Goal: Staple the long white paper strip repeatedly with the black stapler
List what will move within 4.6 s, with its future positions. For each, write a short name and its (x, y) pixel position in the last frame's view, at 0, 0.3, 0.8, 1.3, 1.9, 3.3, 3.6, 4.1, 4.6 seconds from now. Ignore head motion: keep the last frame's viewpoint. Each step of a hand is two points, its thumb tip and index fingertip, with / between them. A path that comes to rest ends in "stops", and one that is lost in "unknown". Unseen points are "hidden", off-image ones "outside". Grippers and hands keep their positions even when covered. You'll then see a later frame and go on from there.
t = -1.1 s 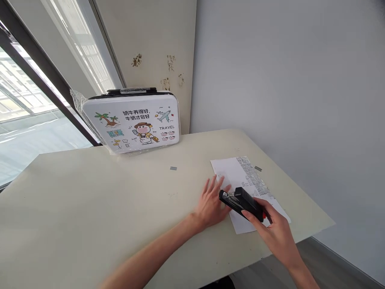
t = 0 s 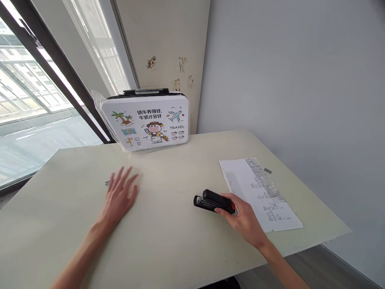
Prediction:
black stapler: (215, 203) (206, 207) (205, 206) (201, 212) (205, 218) (171, 165) (170, 166) (165, 166) (165, 166)
strip of staples: hidden hidden hidden hidden (171, 202) (159, 200) (159, 201) (163, 201) (214, 191)
left hand: (140, 187)/(143, 176) (190, 216)/(195, 203) (179, 208)/(185, 196) (170, 193)/(182, 196) (171, 200)/(173, 202) (159, 191)/(166, 191) (159, 191)/(165, 191) (160, 190)/(173, 189) (167, 191)/(177, 194)
right hand: (217, 207)/(217, 201) (209, 209)/(207, 203) (220, 196)/(213, 196) (215, 219)/(202, 215) (224, 227)/(205, 227) (173, 167)/(173, 161) (171, 166)/(170, 161) (162, 204)/(164, 198) (261, 172)/(262, 174)

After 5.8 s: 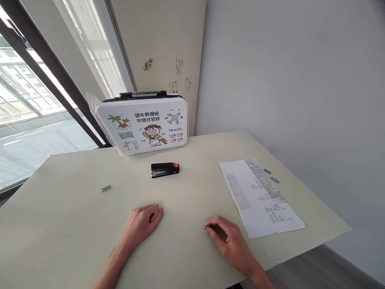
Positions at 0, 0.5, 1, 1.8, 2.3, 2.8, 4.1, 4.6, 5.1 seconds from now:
black stapler: (165, 169) (165, 169) (165, 169) (165, 169) (165, 169) (165, 171) (224, 213) stops
white paper with writing: (259, 196) (256, 197) (238, 216) (168, 237) stops
strip of staples: (106, 189) (106, 189) (106, 189) (106, 189) (106, 189) (109, 193) (164, 202) hidden hidden
left hand: (161, 211)/(149, 220) (161, 212)/(149, 223) (161, 210)/(149, 223) (160, 210)/(159, 193) (109, 192)/(103, 189) (106, 194)/(105, 195) (161, 202)/(163, 203) (205, 219)/(201, 211) (199, 217)/(197, 214)
right hand: (210, 228)/(206, 232) (262, 201)/(258, 191) (246, 219)/(241, 200) (221, 225)/(216, 215) (216, 219)/(211, 214) (172, 174)/(169, 165) (240, 205)/(229, 199) (239, 204)/(228, 201) (230, 214)/(227, 207)

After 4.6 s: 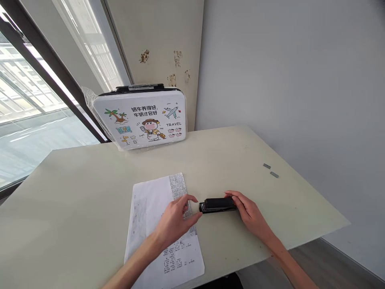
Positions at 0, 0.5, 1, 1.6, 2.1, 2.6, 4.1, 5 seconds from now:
black stapler: (218, 205) (220, 205) (221, 205) (221, 205) (220, 205) (221, 204) (222, 221) (210, 226)
left hand: (200, 212)/(197, 204) (194, 210)/(193, 208) (183, 203)/(191, 201) (198, 208)/(204, 204) (192, 214)/(194, 201) (201, 208)/(193, 203) (156, 283)/(189, 258) unknown
right hand: (235, 198)/(225, 195) (226, 208)/(223, 201) (226, 208)/(223, 201) (226, 207)/(223, 201) (226, 208)/(223, 200) (226, 207)/(223, 201) (226, 223)/(221, 215) (198, 210)/(195, 196)

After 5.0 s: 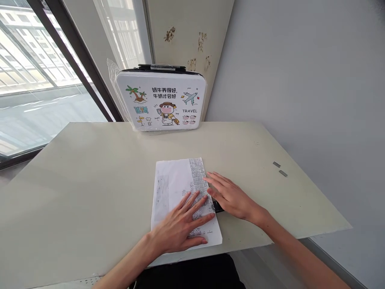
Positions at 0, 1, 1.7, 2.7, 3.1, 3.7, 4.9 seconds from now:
black stapler: (219, 206) (217, 207) (232, 203) (235, 197) (250, 184) (224, 173) (188, 170)
white paper with writing: hidden (187, 201) (186, 200) (180, 205) (232, 182) (248, 177) (248, 177)
right hand: (208, 191)/(204, 179) (205, 190)/(200, 182) (203, 192)/(196, 180) (239, 201)/(238, 194) (255, 191)/(257, 185) (228, 177)/(228, 172) (194, 172)/(193, 167)

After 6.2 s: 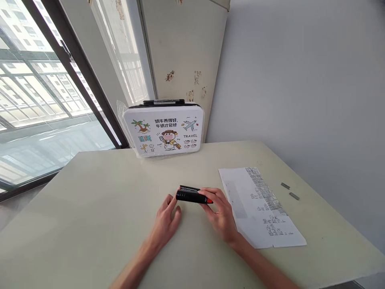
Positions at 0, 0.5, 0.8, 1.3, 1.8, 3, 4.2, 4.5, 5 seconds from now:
black stapler: (194, 195) (176, 172) (171, 173) stops
white paper with writing: (259, 205) (259, 205) (259, 205) (259, 205) (259, 205) (259, 205) (199, 244) (183, 250) (183, 250)
strip of staples: hidden hidden (162, 203) (182, 206) (287, 194) (286, 196) (286, 196) (286, 196) hidden
left hand: (181, 207)/(185, 196) (158, 191)/(162, 189) (156, 190)/(165, 185) (164, 190)/(180, 190) (168, 190)/(177, 192) (166, 208)/(155, 220) (175, 225)/(176, 205) (173, 224)/(176, 205) (168, 225)/(177, 212)
right hand: (203, 201)/(198, 192) (179, 173)/(177, 167) (176, 176)/(173, 168) (183, 211)/(180, 202) (286, 198)/(284, 192) (228, 254)/(234, 272) (227, 256)/(225, 228) (273, 195)/(288, 185) (226, 174)/(222, 170)

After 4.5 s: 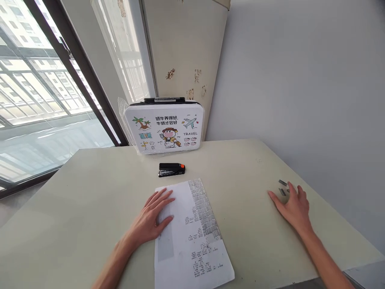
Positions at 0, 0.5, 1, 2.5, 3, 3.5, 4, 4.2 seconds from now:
black stapler: (171, 169) (171, 169) (173, 170) (211, 173) (237, 201) stops
left hand: (173, 219)/(176, 201) (169, 220)/(177, 207) (164, 226)/(172, 212) (164, 217)/(168, 206) (163, 213)/(165, 201) (163, 211)/(166, 204) (160, 210)/(163, 200) (159, 207)/(165, 202)
right hand: (270, 191)/(285, 182) (225, 171)/(221, 168) (186, 164)/(179, 164) (214, 179)/(213, 173) (242, 205)/(235, 195) (246, 196)/(238, 192) (250, 189)/(240, 189) (247, 191)/(237, 191)

